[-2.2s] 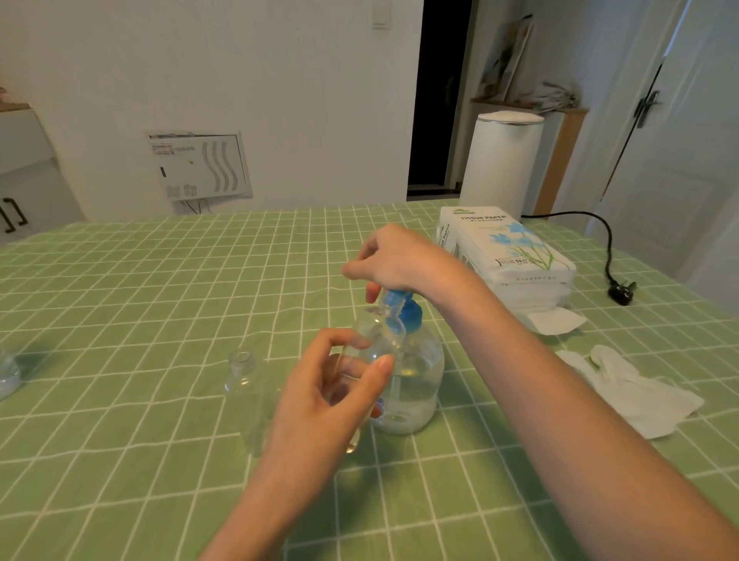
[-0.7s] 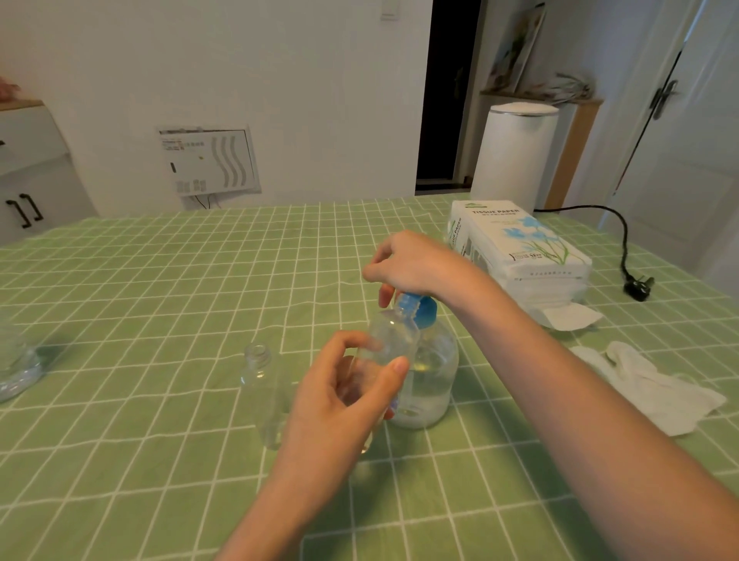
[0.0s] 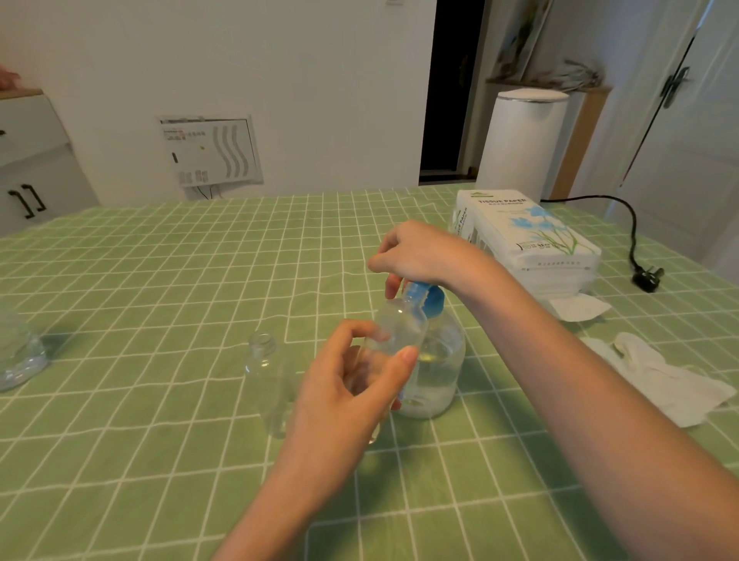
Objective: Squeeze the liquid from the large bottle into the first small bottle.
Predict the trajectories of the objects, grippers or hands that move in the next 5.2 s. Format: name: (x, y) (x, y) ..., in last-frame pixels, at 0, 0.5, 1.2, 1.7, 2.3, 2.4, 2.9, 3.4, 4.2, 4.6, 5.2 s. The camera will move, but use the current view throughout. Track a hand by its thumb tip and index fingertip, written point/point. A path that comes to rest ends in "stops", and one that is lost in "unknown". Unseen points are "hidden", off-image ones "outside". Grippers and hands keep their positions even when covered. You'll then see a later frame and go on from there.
right hand: (366, 262)/(376, 266) (367, 245)/(377, 251) (370, 242)/(377, 249) (369, 264)/(377, 264) (368, 257)/(378, 262) (368, 262)/(380, 266) (368, 250)/(381, 255) (367, 259)/(379, 263) (365, 247)/(379, 250) (367, 254)/(376, 261) (366, 252)/(375, 258)

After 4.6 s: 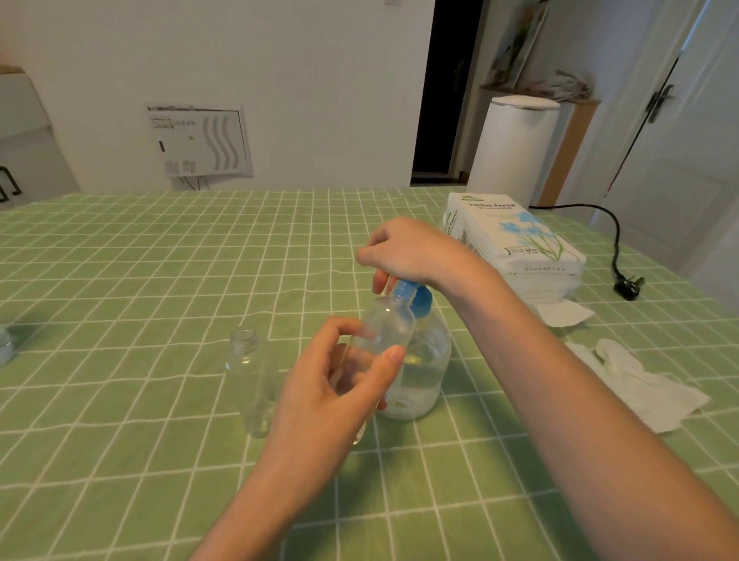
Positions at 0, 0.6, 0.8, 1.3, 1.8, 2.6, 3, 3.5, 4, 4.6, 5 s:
right hand: (355, 252)/(364, 259) (355, 250)/(363, 257) (351, 258)/(363, 264) (356, 250)/(363, 252) (354, 247)/(360, 248) (354, 248)/(359, 252) (355, 251)/(363, 253) (353, 260)/(357, 263) (354, 248)/(364, 248) (354, 247)/(367, 243) (353, 260)/(363, 260)

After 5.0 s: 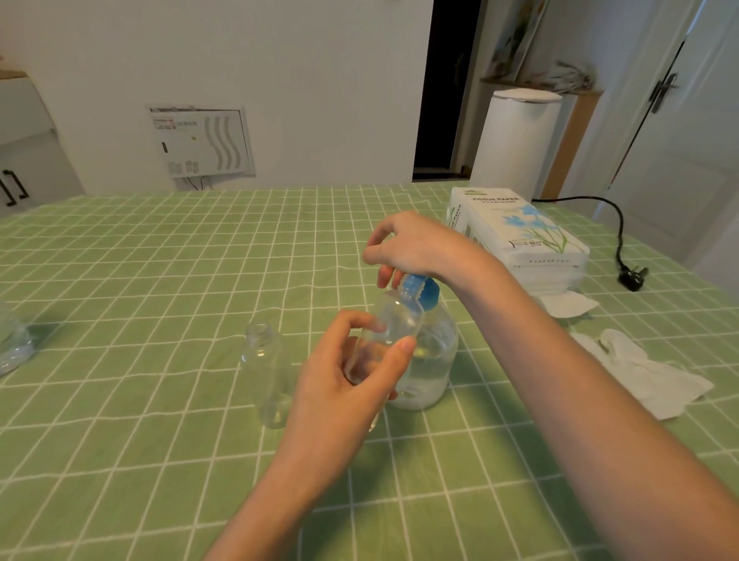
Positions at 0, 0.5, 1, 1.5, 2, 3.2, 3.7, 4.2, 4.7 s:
right hand: (361, 255)/(369, 255) (360, 244)/(362, 245) (359, 240)/(364, 240) (361, 249)/(372, 252) (357, 238)/(366, 245) (360, 239)/(374, 241) (357, 251)/(367, 252) (359, 243)/(366, 245) (353, 235)/(367, 239)

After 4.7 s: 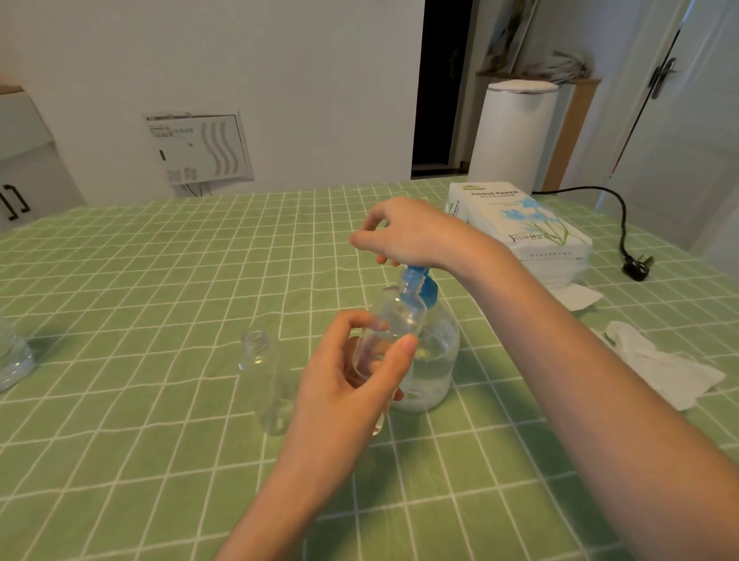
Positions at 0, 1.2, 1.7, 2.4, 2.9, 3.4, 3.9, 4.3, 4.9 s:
right hand: (348, 236)/(364, 240) (355, 255)/(360, 260) (354, 245)/(358, 248) (357, 241)/(359, 245) (354, 235)/(356, 241) (346, 214)/(357, 247) (351, 239)/(358, 276) (345, 233)/(359, 261) (356, 247)/(363, 270)

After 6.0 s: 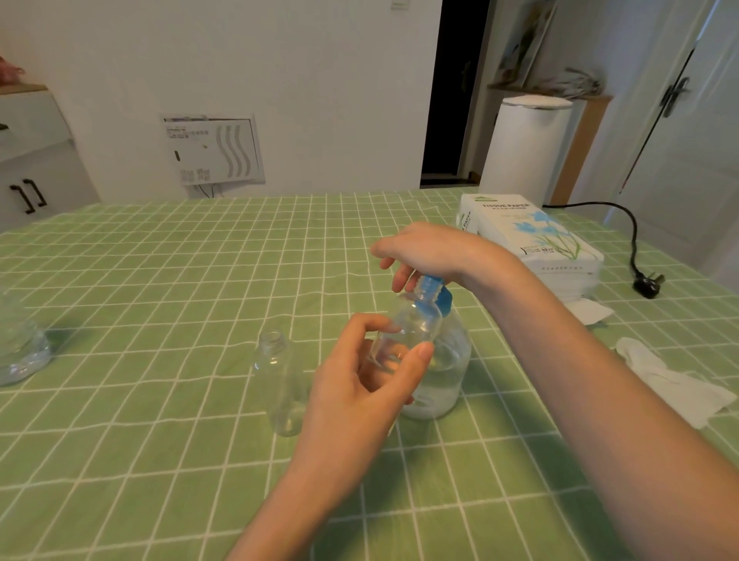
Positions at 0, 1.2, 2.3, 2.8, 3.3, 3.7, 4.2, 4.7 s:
right hand: (369, 248)/(377, 272) (372, 254)/(376, 278) (371, 239)/(381, 262) (370, 246)/(376, 268) (363, 208)/(377, 253) (366, 237)/(374, 271) (365, 238)/(380, 263) (372, 254)/(376, 277)

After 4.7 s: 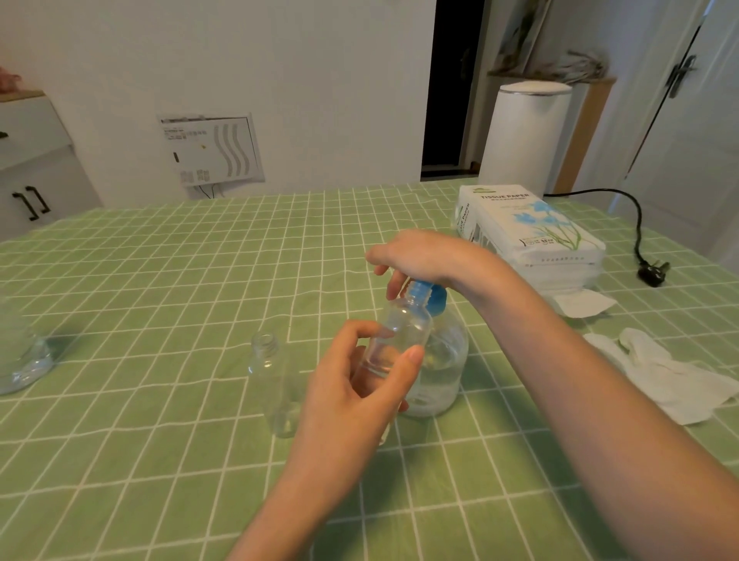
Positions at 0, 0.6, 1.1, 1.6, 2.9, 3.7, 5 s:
right hand: (366, 253)/(372, 276) (363, 257)/(370, 278) (359, 252)/(367, 267) (358, 248)/(374, 255) (364, 261)/(375, 264) (363, 256)/(374, 260) (364, 259)/(372, 270)

